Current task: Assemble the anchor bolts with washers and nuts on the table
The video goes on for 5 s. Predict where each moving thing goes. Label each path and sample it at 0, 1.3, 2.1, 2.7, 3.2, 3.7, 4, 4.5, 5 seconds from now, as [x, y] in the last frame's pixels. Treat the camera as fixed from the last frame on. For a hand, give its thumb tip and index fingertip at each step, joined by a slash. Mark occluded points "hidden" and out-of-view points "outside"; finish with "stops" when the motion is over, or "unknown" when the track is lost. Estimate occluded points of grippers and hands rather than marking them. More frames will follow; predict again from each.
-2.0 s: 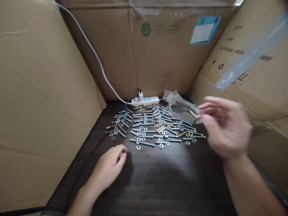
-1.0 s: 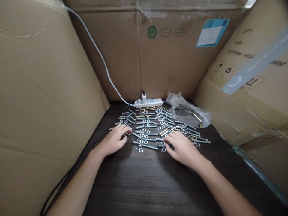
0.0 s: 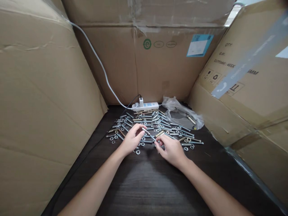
silver anchor bolt: [150, 136] [151, 143] [157, 142] [158, 144] [158, 145] [157, 145] [157, 147] [155, 145] [155, 144]
flat silver washer: [138, 152] [138, 152] [138, 152] [138, 152] [138, 152] [138, 152] [139, 152] [148, 143] [150, 142]
left hand: [144, 131]/[147, 129] [151, 153]/[151, 138] [149, 147]/[149, 139] [139, 150]/[142, 148] [135, 139]/[134, 139] [138, 152]/[140, 151] [139, 154]/[140, 152] [149, 144]/[148, 146] [150, 143]/[151, 144]
right hand: [157, 143]/[157, 143] [152, 148]/[152, 151] [156, 145]/[153, 145] [158, 146]/[154, 145] [157, 148]/[154, 146] [155, 148]/[154, 148] [155, 149]/[154, 149] [155, 147]/[152, 147] [154, 147]/[152, 146]

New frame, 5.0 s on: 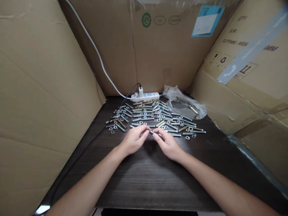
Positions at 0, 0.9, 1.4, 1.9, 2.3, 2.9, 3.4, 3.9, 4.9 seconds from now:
silver anchor bolt: [154, 133] [155, 138] stops
thin split lock washer: [134, 141] [134, 141] [134, 141] [134, 141] [134, 140] [149, 136] [150, 137] hidden hidden
left hand: [149, 132]/[150, 133] [142, 138]/[148, 137] [148, 138]/[150, 139] [132, 135]/[134, 136] [134, 141]/[135, 141] [149, 136]/[148, 140] [149, 137]/[151, 140] [152, 141]/[152, 141] [149, 136]/[151, 139]
right hand: [154, 136]/[151, 135] [152, 140]/[151, 139] [152, 140]/[150, 139] [152, 140]/[152, 141] stops

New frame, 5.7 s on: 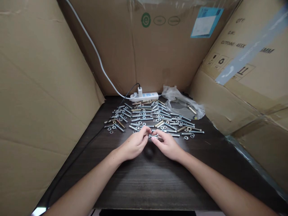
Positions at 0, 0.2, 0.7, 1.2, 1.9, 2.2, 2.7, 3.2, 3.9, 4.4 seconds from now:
left hand: [149, 136]/[152, 135] [149, 135]/[150, 138] [151, 136]/[147, 144] [150, 135]/[149, 138] [152, 139]/[153, 140] [151, 137]/[151, 139] [151, 140]/[152, 140] [151, 138]/[151, 139] [150, 137]/[151, 139] [151, 141]/[154, 138]

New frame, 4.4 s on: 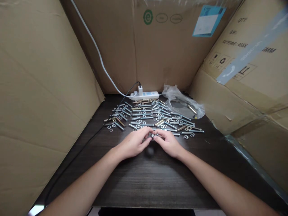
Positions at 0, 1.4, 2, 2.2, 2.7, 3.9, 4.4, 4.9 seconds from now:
left hand: [151, 139]/[154, 136] [152, 139]/[153, 136] [152, 140]/[153, 137] [153, 138]/[151, 141] [152, 141]/[154, 136] [151, 140]/[154, 136] [151, 140]/[153, 136] [153, 142]/[156, 139]
right hand: [154, 137]/[152, 141] [154, 139]/[155, 144] [155, 139]/[159, 144] [155, 139]/[158, 144] [155, 139]/[154, 141] [155, 139]/[156, 143] stops

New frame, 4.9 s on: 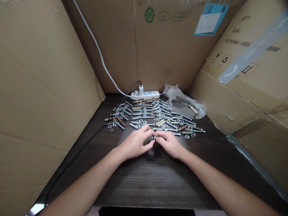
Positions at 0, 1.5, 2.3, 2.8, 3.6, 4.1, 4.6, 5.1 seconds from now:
silver anchor bolt: [156, 137] [180, 103] stops
silver hex nut: [153, 138] [177, 103] stops
silver anchor bolt: hidden [161, 135] [161, 135] [161, 135] [164, 131] [158, 134] [154, 130] [156, 132]
left hand: [154, 142]/[156, 139] [137, 127]/[141, 128] [144, 130]/[147, 132] [148, 136]/[151, 138] [161, 141]/[163, 122] [157, 142]/[158, 124] [155, 138]/[154, 121] [157, 141]/[158, 124]
right hand: [156, 139]/[158, 143] [182, 104]/[181, 103] [176, 134]/[174, 135] [177, 135]/[175, 136] [164, 134]/[165, 136] [163, 139]/[161, 139] [171, 139]/[167, 136] [170, 142]/[168, 141]

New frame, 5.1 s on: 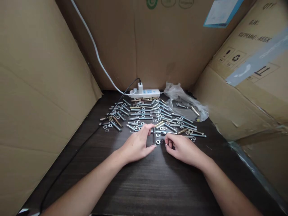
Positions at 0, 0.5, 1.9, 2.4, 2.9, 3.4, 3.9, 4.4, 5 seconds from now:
silver anchor bolt: [154, 136] [160, 141] [162, 146] [161, 147] [156, 139] [156, 141] [161, 145] [162, 142] [155, 136]
flat silver washer: [166, 142] [163, 133] [166, 137] [163, 139] hidden hidden hidden hidden hidden
thin split lock washer: [162, 142] [162, 142] [162, 142] [162, 142] [162, 142] [162, 142] [164, 133] [165, 130] hidden
left hand: [154, 146]/[156, 128] [156, 151]/[164, 133] [159, 155]/[167, 133] [157, 155]/[166, 138] [155, 148]/[157, 129] [156, 150]/[159, 132] [160, 156]/[164, 134] [161, 154]/[164, 130] [157, 145]/[154, 138]
right hand: [168, 147]/[167, 146] [165, 133]/[163, 137] [166, 132]/[167, 139] [163, 135]/[165, 141] [166, 141]/[162, 140] [165, 146]/[163, 145] [166, 135]/[163, 134] [166, 134]/[163, 132] [172, 130]/[171, 132]

